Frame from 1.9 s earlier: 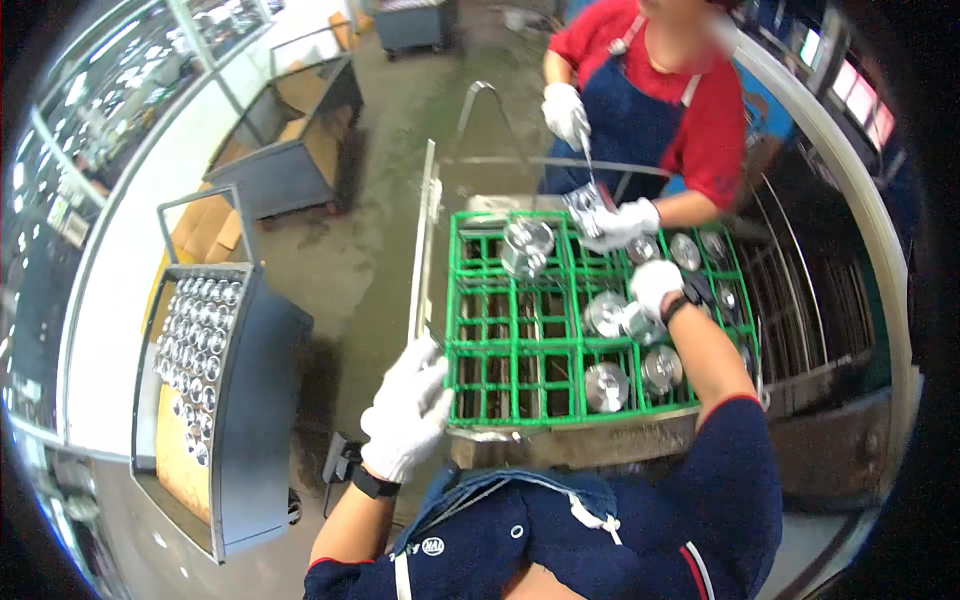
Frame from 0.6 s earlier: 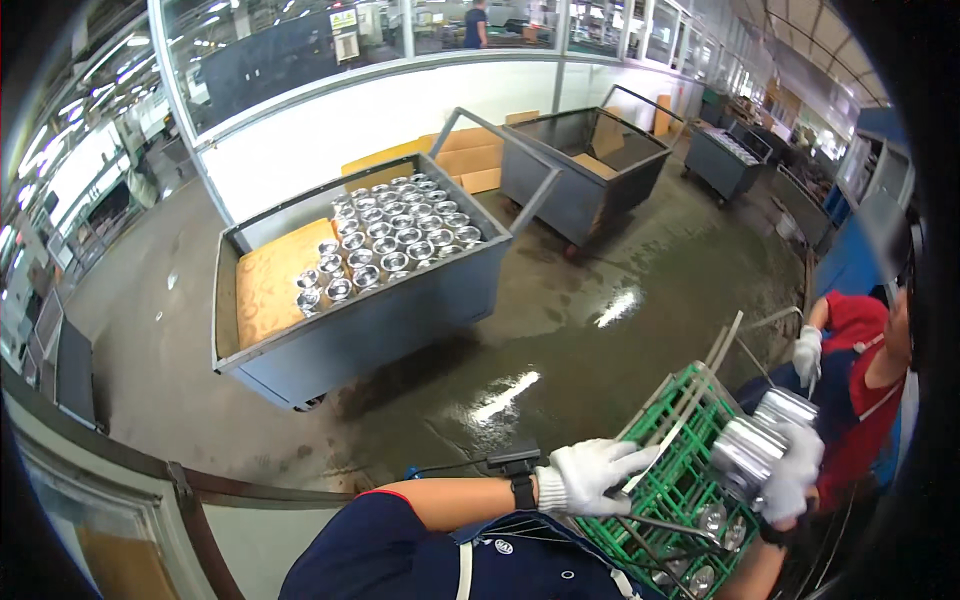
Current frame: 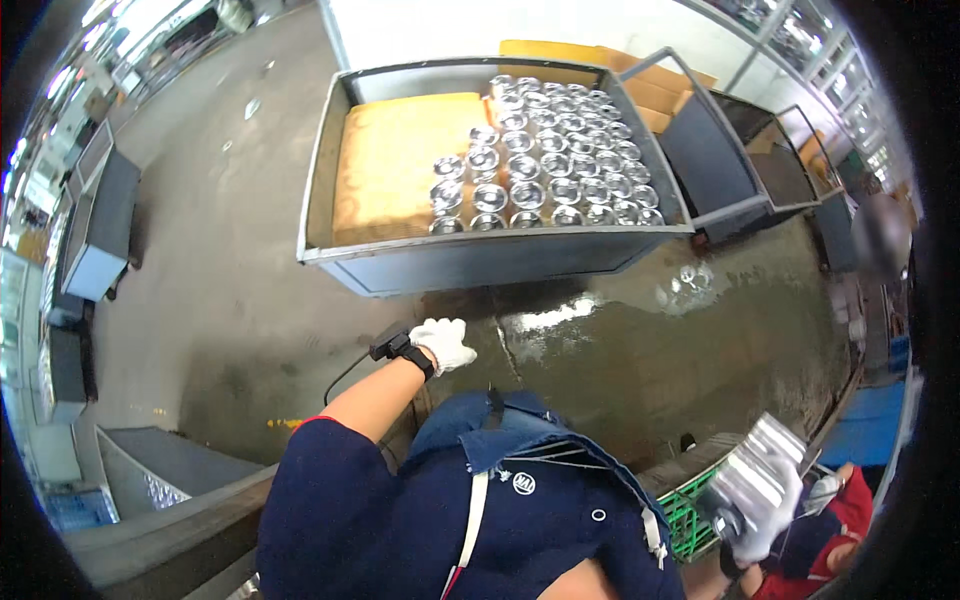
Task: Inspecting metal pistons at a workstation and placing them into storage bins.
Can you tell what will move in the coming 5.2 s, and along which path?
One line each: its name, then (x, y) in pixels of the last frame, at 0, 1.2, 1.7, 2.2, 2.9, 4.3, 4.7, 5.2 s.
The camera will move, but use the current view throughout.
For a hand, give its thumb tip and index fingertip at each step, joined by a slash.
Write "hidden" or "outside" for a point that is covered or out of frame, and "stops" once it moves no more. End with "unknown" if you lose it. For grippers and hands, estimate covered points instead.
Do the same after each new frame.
pair of silver metal pistons: (750, 477) (460, 106) (447, 120) (457, 114) (453, 121) hidden hidden hidden
left hand: (472, 355)/(455, 332) (410, 395)/(406, 415) (422, 394)/(423, 415) (436, 374)/(436, 393) (398, 358)/(388, 366) unknown
right hand: (748, 485)/(772, 463) (462, 111)/(466, 113) (450, 134)/(452, 137) (470, 138)/(458, 116) (482, 210)/(473, 188) (587, 543)/(592, 531) (590, 547)/(599, 535) (590, 534)/(601, 521)

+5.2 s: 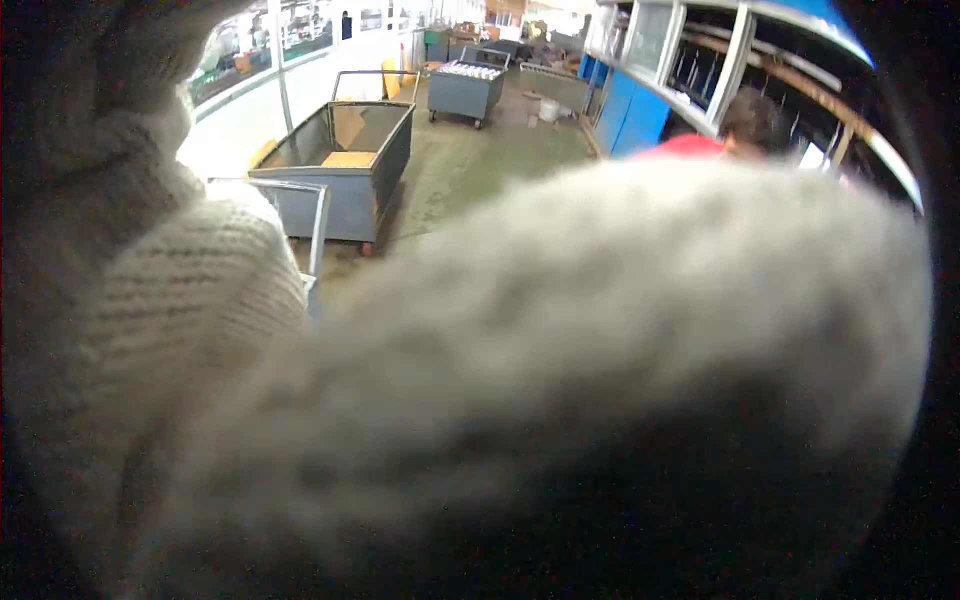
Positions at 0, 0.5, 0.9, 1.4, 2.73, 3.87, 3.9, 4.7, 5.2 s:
silver metal piston: (669, 429) (669, 429) (669, 429) (669, 429) (669, 429) (642, 441) (644, 442) (652, 391) (672, 386)
grey air blow gun with long nozzle: (778, 437) (778, 437) (778, 437) (778, 437) (778, 437) (713, 474) (717, 472) (753, 454) (773, 407)
left hand: (518, 235)/(373, 42) (458, 202)/(398, 89) (607, 475)/(628, 470) (771, 427)/(804, 405) (654, 384)/(647, 376) (642, 442)/(643, 433) (644, 442)/(643, 433) (652, 391)/(639, 390) (673, 362)/(673, 322)
right hand: (527, 519)/(525, 501) (556, 517)/(554, 502) (591, 521)/(592, 504) (732, 481)/(753, 466) (739, 481)/(731, 477) (670, 509)/(669, 507) (673, 509)/(671, 506) (703, 484)/(702, 483) (732, 423)/(738, 410)

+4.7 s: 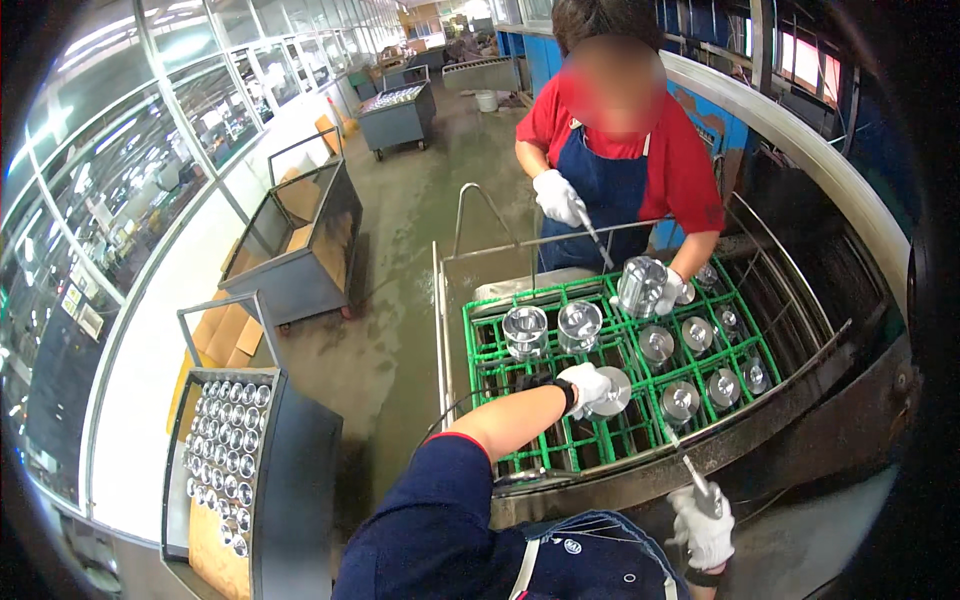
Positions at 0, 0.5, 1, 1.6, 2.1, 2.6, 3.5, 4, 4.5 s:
grey air blow gun with long nozzle: (702, 492) (729, 422) (690, 413) (695, 413) stops
left hand: (610, 390)/(598, 391) (598, 365)/(591, 314) (575, 396)/(573, 387) (583, 402)/(581, 398) stops
right hand: (679, 501)/(681, 498) (703, 420)/(711, 400) (684, 431)/(693, 424) (694, 431)/(703, 422) stops

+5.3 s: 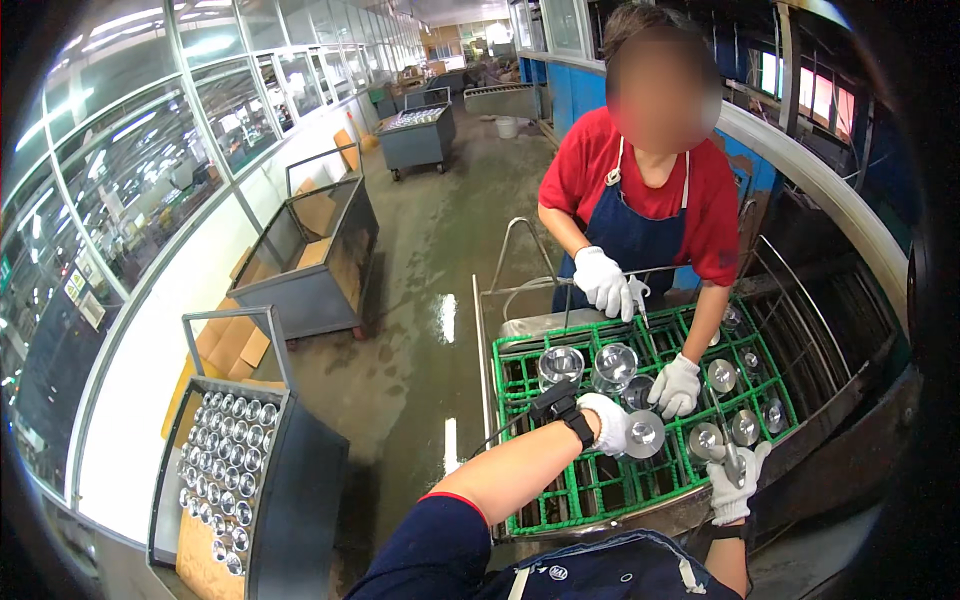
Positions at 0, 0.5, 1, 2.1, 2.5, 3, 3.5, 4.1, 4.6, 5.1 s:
silver metal piston: (641, 433) (646, 432) (641, 431) (641, 432) (641, 433) (638, 435) (633, 427) (620, 432) (651, 421) (651, 389)
grey air blow gun with long nozzle: (732, 462) (736, 463) (732, 460) (732, 463) (733, 463) (731, 460) (727, 536) (708, 543) (719, 532) (727, 517)
left hand: (617, 443)/(611, 437) (617, 441)/(611, 438) (608, 440)/(607, 435) (617, 444)/(610, 435) (616, 444)/(613, 433) (604, 437)/(596, 425) (630, 433)/(606, 401) (614, 436)/(616, 421) (647, 412)/(649, 381) (626, 381)/(622, 385)
right hand: (724, 450)/(722, 458) (717, 468)/(723, 461) (714, 461)/(719, 457) (713, 462)/(719, 456) (714, 463)/(719, 456) (712, 464)/(725, 442) (698, 552)/(700, 546) (684, 549)/(682, 550) (696, 537)/(696, 539) (699, 528)/(696, 526)

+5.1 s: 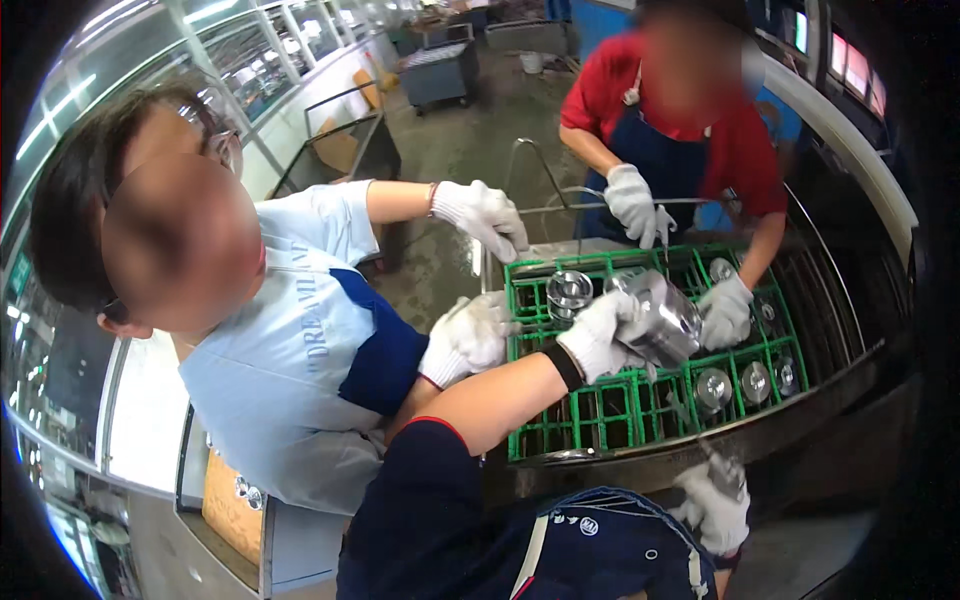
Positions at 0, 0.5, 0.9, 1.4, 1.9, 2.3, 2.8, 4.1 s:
silver metal piston: (654, 318) (612, 319) (627, 339) (638, 338) (653, 382) (656, 413) (662, 381) (570, 391)
grey air blow gun with long nozzle: (723, 471) (708, 479) (694, 464) (698, 490) (699, 516) (729, 510) (728, 500) (632, 472)
left hand: (629, 307)/(624, 310) (585, 278)/(628, 282) (611, 296)/(645, 308) (608, 313)/(634, 323) (628, 392)/(661, 314) (629, 440)/(672, 342) (629, 362)/(658, 308) (592, 379)/(583, 372)
right hand: (694, 477)/(691, 475) (678, 489)/(668, 490) (658, 470)/(657, 470) (682, 485)/(674, 482) (672, 522)/(672, 516) (688, 525)/(680, 519) (672, 524)/(677, 510) (617, 495)/(622, 482)

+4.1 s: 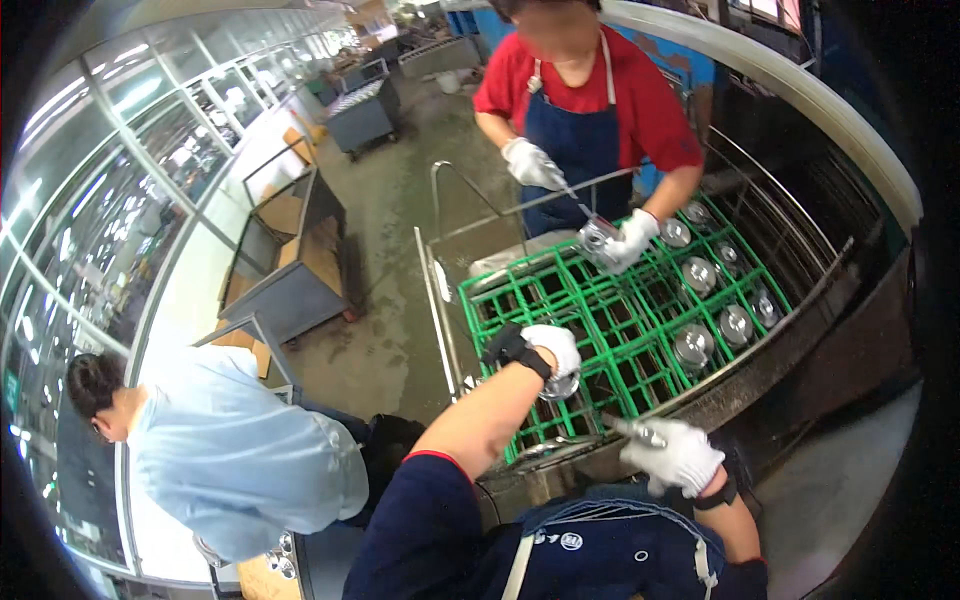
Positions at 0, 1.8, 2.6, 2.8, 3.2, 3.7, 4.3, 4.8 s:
silver metal piston: (691, 346) (691, 346) (684, 361) (669, 369) (701, 295) (680, 274) (705, 279) (693, 287)
grey air blow gun with long nozzle: (641, 433) (791, 383) (795, 406) (800, 392) (803, 364) (791, 339) (795, 339) (796, 354)
left hand: (577, 361)/(566, 358) (711, 313)/(693, 303) (688, 361)/(689, 350) (660, 367)/(652, 355) (690, 288)/(687, 278) (653, 270)/(680, 271) (677, 275)/(699, 275) (679, 286)/(663, 261)
right hand: (633, 459)/(635, 446) (785, 414)/(783, 396) (788, 436)/(781, 428) (792, 435)/(783, 426) (786, 382)/(783, 385) (776, 359)/(772, 365) (781, 362)/(774, 365) (772, 371)/(770, 374)

